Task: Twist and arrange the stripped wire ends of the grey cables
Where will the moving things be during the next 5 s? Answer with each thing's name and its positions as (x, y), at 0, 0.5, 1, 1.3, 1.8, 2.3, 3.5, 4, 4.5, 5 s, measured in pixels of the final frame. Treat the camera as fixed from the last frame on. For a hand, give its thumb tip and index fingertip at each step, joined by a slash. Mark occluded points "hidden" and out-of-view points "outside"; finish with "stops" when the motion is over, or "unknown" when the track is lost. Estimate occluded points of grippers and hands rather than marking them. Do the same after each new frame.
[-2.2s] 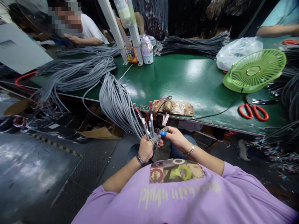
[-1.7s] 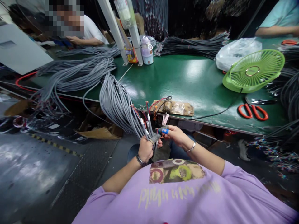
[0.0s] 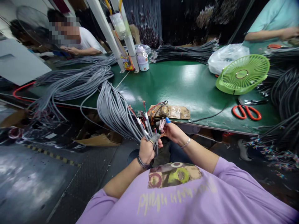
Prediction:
bunch of grey cables with stripped ends: (147, 131) (150, 129) (148, 134) (144, 135) (145, 135) (145, 132) (146, 134) (141, 144) (138, 159) (119, 159)
left hand: (159, 134)/(159, 137) (162, 132)/(161, 135) (160, 138)/(160, 141) (157, 136)/(158, 140) (157, 136)/(158, 141) (157, 132)/(158, 138) (157, 135)/(158, 139) (155, 150)/(157, 150) (154, 169)/(154, 164) (140, 161)/(143, 156)
right hand: (166, 118)/(161, 126) (165, 117)/(159, 124) (163, 138)/(164, 139) (162, 142)/(164, 143) (161, 136)/(162, 138) (168, 121)/(163, 129) (171, 120)/(164, 126) (162, 144)/(158, 142) (164, 159)/(161, 156) (162, 162)/(163, 159)

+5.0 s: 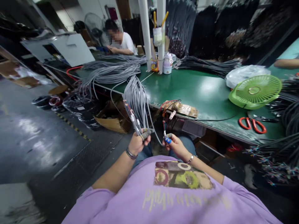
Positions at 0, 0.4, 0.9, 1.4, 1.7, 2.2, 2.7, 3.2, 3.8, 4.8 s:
bunch of grey cables with stripped ends: (136, 126) (154, 123) (160, 125) (156, 123) (160, 124) (158, 124) (157, 124) (157, 124) (157, 124) (162, 118)
left hand: (151, 132)/(153, 131) (165, 129)/(165, 130) (168, 133)/(166, 135) (165, 128)/(165, 132) (167, 130)/(167, 136) (167, 130)/(165, 134) (166, 129)/(165, 133) (166, 129)/(165, 133) (165, 128)/(164, 132) (171, 123)/(169, 125)
right hand: (166, 139)/(166, 140) (165, 139)/(165, 140) (165, 128)/(167, 129) (166, 126)/(168, 129) (167, 125)/(170, 129) (169, 124)/(169, 129) (167, 128)/(167, 131) (165, 126)/(165, 128) (165, 125)/(166, 128) (176, 109)/(171, 114)

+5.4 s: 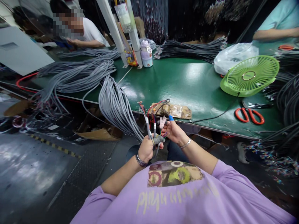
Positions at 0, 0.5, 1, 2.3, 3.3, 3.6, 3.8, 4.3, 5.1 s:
right hand: (168, 116)/(160, 123) (164, 119)/(163, 124) (165, 115)/(160, 121) (168, 115)/(160, 122) (161, 135)/(163, 136) (161, 136)/(163, 137) (166, 128)/(164, 133) (166, 116)/(159, 122) (170, 117)/(161, 125)

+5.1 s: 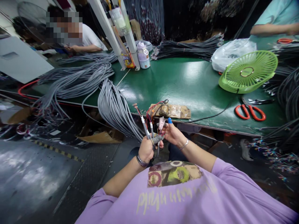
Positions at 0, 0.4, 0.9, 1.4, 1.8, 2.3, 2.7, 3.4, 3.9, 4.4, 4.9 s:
left hand: (161, 136)/(161, 139) (162, 138)/(162, 141) (162, 138)/(161, 143) (160, 136)/(159, 141) (161, 134)/(160, 138) (162, 135)/(160, 138) (159, 136)/(159, 139) (160, 134)/(159, 137) (161, 134)/(160, 137) (164, 142)/(163, 143) (162, 138)/(161, 142)
right hand: (169, 117)/(161, 126) (162, 135)/(161, 134) (160, 137)/(160, 136) (165, 129)/(164, 133) (166, 119)/(162, 126) (167, 116)/(159, 122) (164, 119)/(160, 123) (167, 115)/(160, 122) (166, 132)/(163, 135) (162, 139)/(163, 139) (161, 138)/(164, 138)

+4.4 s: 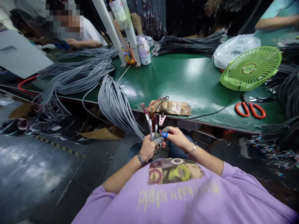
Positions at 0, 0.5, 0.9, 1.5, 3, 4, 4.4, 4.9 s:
bunch of grey cables with stripped ends: (152, 131) (149, 130) (149, 130) (148, 130) (149, 126) (146, 129) stops
left hand: (164, 137)/(163, 138) (162, 134)/(160, 138) (162, 135)/(161, 138) (161, 134)/(161, 138) (161, 130)/(160, 133) stops
right hand: (162, 135)/(162, 135) (161, 133)/(163, 134) (160, 132)/(160, 131) (165, 125)/(163, 129) (163, 115)/(161, 120) (164, 114)/(159, 120) (164, 112)/(159, 118) (167, 115)/(160, 122)

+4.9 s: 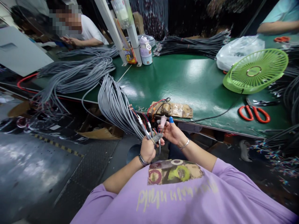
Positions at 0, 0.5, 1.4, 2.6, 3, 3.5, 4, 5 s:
bunch of grey cables with stripped ends: (147, 131) (155, 133) (146, 130) (154, 133) (146, 132) (144, 132) (147, 130) (142, 132)
left hand: (161, 133)/(161, 137) (166, 141)/(164, 140) (160, 132)/(160, 136) (165, 139)/(164, 141) (160, 135)/(160, 139) (159, 134)/(159, 138) (161, 131)/(160, 134) (156, 131)/(156, 135)
right hand: (169, 117)/(161, 124) (162, 137)/(163, 138) (166, 119)/(162, 126) (163, 136)/(164, 137) (163, 135)/(165, 136) (167, 120)/(163, 127) (166, 115)/(160, 122) (167, 116)/(161, 123)

